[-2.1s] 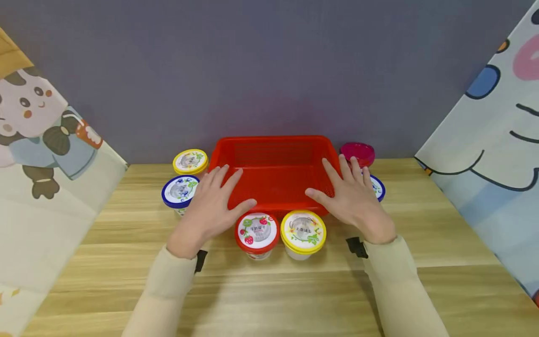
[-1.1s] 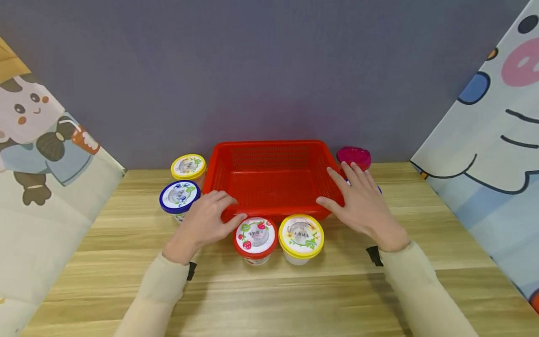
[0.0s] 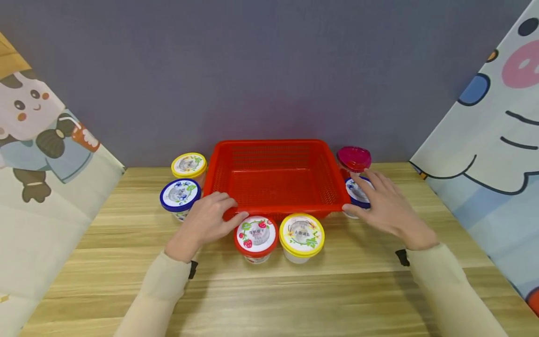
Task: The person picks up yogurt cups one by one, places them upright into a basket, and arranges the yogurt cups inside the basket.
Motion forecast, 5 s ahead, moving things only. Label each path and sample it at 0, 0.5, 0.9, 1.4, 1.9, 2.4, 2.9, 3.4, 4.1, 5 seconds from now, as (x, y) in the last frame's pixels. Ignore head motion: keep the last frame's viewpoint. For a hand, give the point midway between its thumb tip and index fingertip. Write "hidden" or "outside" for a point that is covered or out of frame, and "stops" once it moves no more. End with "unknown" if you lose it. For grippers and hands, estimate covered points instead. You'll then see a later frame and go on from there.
blue-lidded yogurt cup: (357, 196) (357, 196) (357, 196) (357, 196) (357, 196) (354, 196) (352, 195) (358, 193) (366, 179) (348, 160)
right hand: (352, 191) (354, 193) (352, 192) (350, 189) (345, 185) (343, 189) (343, 190) (350, 187) (361, 170) (341, 149)

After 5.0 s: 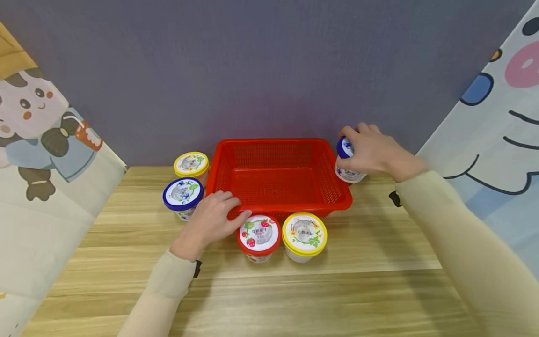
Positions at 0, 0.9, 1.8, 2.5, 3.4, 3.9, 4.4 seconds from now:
blue-lidded yogurt cup: (352, 159) (317, 174) (310, 186) (309, 188) stops
right hand: (343, 149) (309, 169) (298, 189) (299, 190) (297, 192) (295, 191) (292, 181)

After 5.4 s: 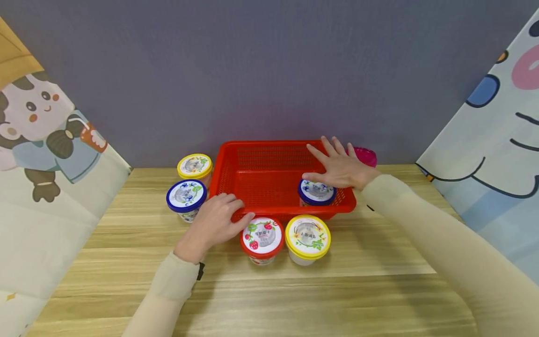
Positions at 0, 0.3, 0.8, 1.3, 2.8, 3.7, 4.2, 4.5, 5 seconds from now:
magenta-lidded yogurt cup: (365, 159) (365, 159) (365, 159) (365, 159) (355, 164) (356, 161) (358, 152) (358, 144) (353, 136)

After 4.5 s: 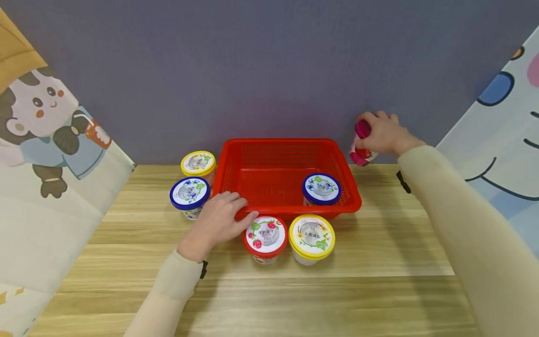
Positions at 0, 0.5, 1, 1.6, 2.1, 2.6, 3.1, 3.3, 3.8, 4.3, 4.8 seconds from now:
magenta-lidded yogurt cup: (365, 142) (359, 133) (339, 135) (325, 142) (319, 151) (316, 155) (312, 161) (310, 163) (311, 155) (311, 147) (315, 145)
left hand: (253, 212) (254, 212) (253, 213) (254, 212) (253, 213) (252, 213) (249, 217) (250, 217) (257, 207) (260, 198) (260, 198)
right hand: (362, 130) (355, 119) (332, 122) (320, 131) (315, 142) (311, 150) (309, 156) (307, 159) (305, 154) (305, 148) (301, 146)

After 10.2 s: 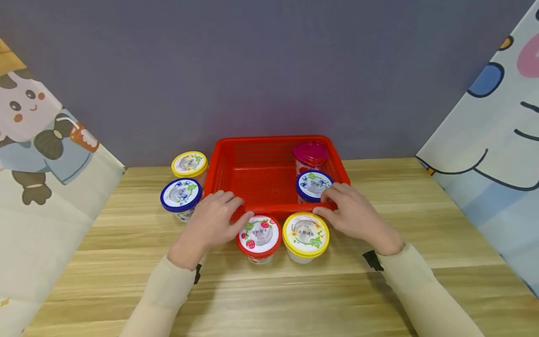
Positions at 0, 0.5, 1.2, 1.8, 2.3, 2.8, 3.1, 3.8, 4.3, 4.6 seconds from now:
red-lidded strawberry yogurt cup: (259, 238) (259, 238) (259, 238) (259, 238) (258, 241) (257, 245) (257, 248) (255, 252) (252, 246) (252, 238)
left hand: (248, 212) (271, 218) (290, 247) (287, 260) (281, 250) (280, 250) (280, 254) (277, 260) (277, 252) (278, 243)

